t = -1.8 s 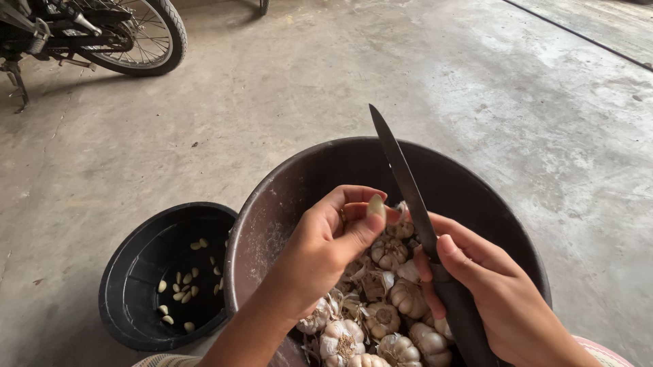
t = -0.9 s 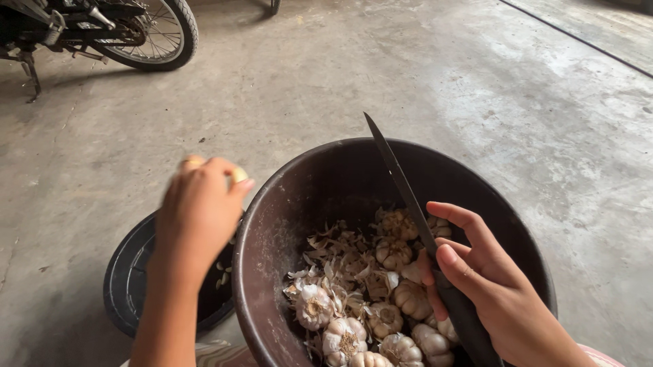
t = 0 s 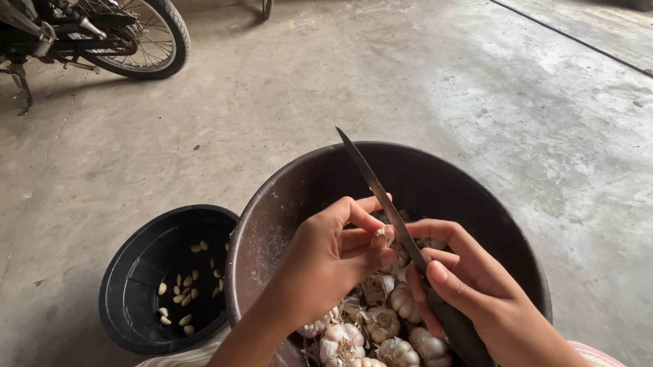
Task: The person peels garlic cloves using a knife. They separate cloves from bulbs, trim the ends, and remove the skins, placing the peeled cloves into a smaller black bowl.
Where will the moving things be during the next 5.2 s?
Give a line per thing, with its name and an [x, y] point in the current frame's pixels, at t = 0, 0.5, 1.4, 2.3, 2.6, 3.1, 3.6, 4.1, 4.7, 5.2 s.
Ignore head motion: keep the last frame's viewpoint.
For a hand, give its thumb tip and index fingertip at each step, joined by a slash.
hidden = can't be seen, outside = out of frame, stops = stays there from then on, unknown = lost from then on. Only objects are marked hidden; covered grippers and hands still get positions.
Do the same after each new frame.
black-handled knife: [416, 257] [416, 257] [416, 255] [449, 246] [430, 245] [410, 254] [411, 258] [414, 249] [448, 233] [410, 257]
garlic clove: [383, 236] [390, 240] [388, 238] [369, 214] [371, 211] [388, 230] [393, 231] [390, 231] [385, 225] [390, 233]
left hand: [393, 244]/[380, 236] [403, 245]/[389, 243] [401, 245]/[384, 243] [369, 221]/[369, 215] [363, 209]/[371, 201] [388, 235]/[384, 222] [394, 239]/[388, 233] [395, 242]/[390, 231] [387, 234]/[375, 226] [396, 238]/[385, 229]
right hand: [431, 257]/[407, 237] [432, 264]/[399, 240] [439, 268]/[405, 239] [467, 239]/[412, 219] [442, 241]/[411, 235] [430, 273]/[402, 238] [423, 274]/[399, 236] [435, 270]/[406, 235] [465, 234]/[431, 206] [429, 277]/[407, 231]

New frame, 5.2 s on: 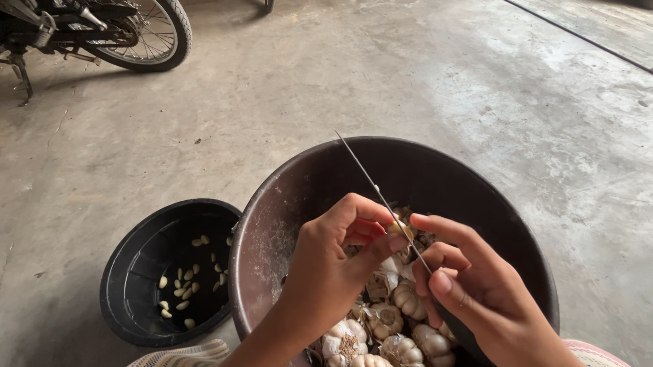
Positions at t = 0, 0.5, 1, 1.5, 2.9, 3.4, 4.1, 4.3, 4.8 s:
black-handled knife: [417, 255] [422, 248] [449, 232] [422, 243] [421, 246] [438, 235] [412, 255] [413, 254] [420, 253]
left hand: [404, 236]/[392, 226] [404, 237]/[394, 225] [395, 232]/[380, 232] [396, 235]/[379, 243] [405, 248]/[399, 235] [399, 239]/[393, 219] [390, 232]/[376, 223] [390, 232]/[376, 223] [396, 237]/[385, 221]
right hand: [437, 275]/[413, 229] [441, 267]/[413, 228] [466, 244]/[435, 210] [439, 262]/[418, 232] [438, 268]/[412, 227] [450, 245]/[433, 213] [430, 275]/[402, 236] [436, 276]/[405, 237] [446, 269]/[411, 238]

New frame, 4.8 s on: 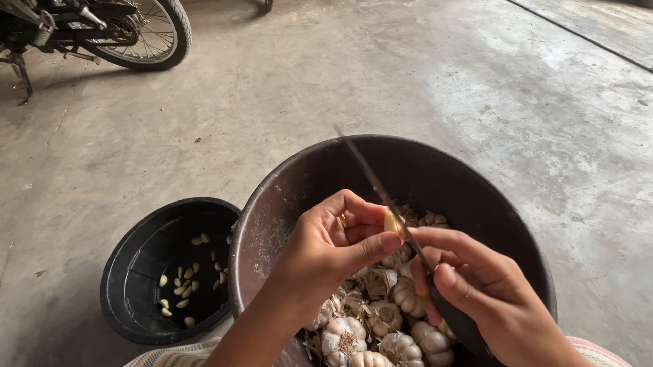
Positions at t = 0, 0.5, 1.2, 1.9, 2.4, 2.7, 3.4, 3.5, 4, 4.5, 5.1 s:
black-handled knife: [418, 251] [456, 219] [410, 257] [428, 242] [410, 256] [413, 253] [434, 236] [430, 241] [422, 246] [419, 248] [431, 236]
left hand: [394, 236]/[384, 219] [397, 238]/[394, 220] [391, 234]/[390, 221] [392, 236]/[393, 222] [397, 247]/[395, 225] [398, 250]/[387, 227] [397, 243]/[398, 227] [396, 242]/[395, 229] [396, 246]/[395, 232] [396, 244]/[393, 233] [393, 230]/[391, 218]
right hand: [445, 267]/[410, 236] [475, 235]/[443, 203] [425, 275]/[402, 231] [443, 259]/[419, 218] [428, 278]/[405, 235] [433, 275]/[403, 232] [453, 243]/[423, 220] [448, 255]/[414, 226] [443, 260]/[411, 228] [439, 267]/[408, 226] [446, 243]/[418, 227]

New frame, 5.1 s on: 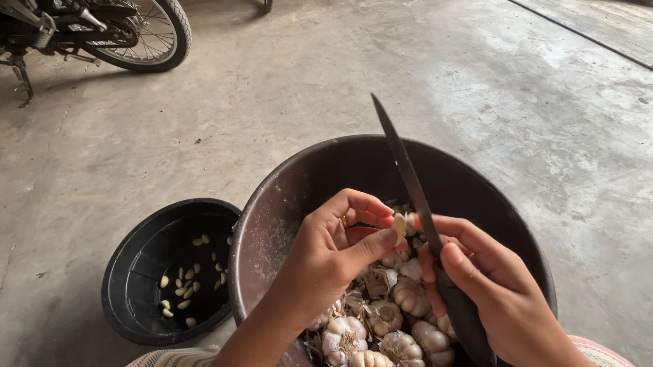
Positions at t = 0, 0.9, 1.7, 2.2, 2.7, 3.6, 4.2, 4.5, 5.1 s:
black-handled knife: [432, 236] [421, 250] [422, 244] [434, 237] [417, 249] [439, 235] [450, 228] [457, 217] [487, 185]
left hand: [393, 230]/[391, 218] [396, 237]/[396, 227] [398, 233]/[396, 226] [391, 228]/[399, 219] [391, 225]/[393, 215] [396, 230]/[397, 218] [240, 190]/[213, 167] [341, 226]/[329, 226] [397, 260]/[386, 248]
right hand: [446, 244]/[418, 227] [435, 263]/[409, 227] [438, 262]/[409, 223] [451, 244]/[423, 218] [438, 262]/[404, 234] [454, 242]/[422, 214] [454, 226]/[446, 195] [464, 209]/[446, 189] [507, 174]/[477, 167]

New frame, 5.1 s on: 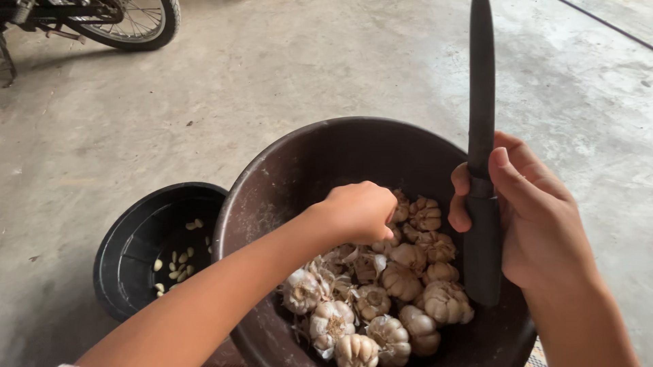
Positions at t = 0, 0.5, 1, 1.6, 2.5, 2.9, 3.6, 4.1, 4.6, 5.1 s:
black-handled knife: [481, 158] [482, 148] [481, 154] [477, 157] [484, 159] [483, 158] [485, 162] [457, 177] [464, 177] [456, 193]
garlic bulb: [419, 329] [419, 329] [419, 329] [419, 329] [419, 329] [430, 324] [408, 222] [389, 154] [394, 207] [398, 226]
left hand: [389, 238]/[378, 227] [394, 250]/[400, 242] [376, 271]/[375, 253] [408, 290]/[422, 276] [426, 289]/[430, 257] [413, 311]/[436, 308] [397, 214]/[412, 207] [399, 174]/[373, 152] [427, 243]/[394, 181] [425, 254]/[405, 206]
right hand: [501, 145]/[471, 141] [505, 141]/[474, 134] [502, 144]/[474, 138] [501, 141]/[471, 131] [506, 140]/[474, 128] [504, 140]/[475, 129] [517, 150]/[466, 147] [442, 191]/[417, 171] [458, 177]/[422, 182] [411, 230]/[413, 226]

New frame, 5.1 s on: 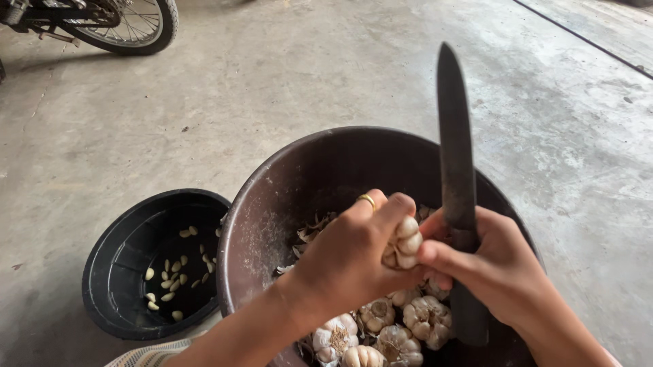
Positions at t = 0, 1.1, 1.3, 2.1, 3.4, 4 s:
black-handled knife: [460, 209] [469, 207] [460, 213] [438, 209] [413, 231] [409, 230]
garlic bulb: [404, 243] [372, 268] [379, 296] [369, 279] stops
garlic clove: hidden [426, 222] [419, 229] [393, 210] [389, 214] hidden
left hand: [431, 271]/[410, 222] [369, 304]/[374, 252] [374, 342]/[390, 267] [409, 222]/[394, 207] [404, 229]/[398, 206] [403, 236]/[405, 211]
right hand: [416, 246]/[417, 241] [439, 221]/[431, 204] [432, 233]/[430, 191] [460, 214]/[440, 204] [423, 257]/[406, 198] [427, 256]/[412, 207]

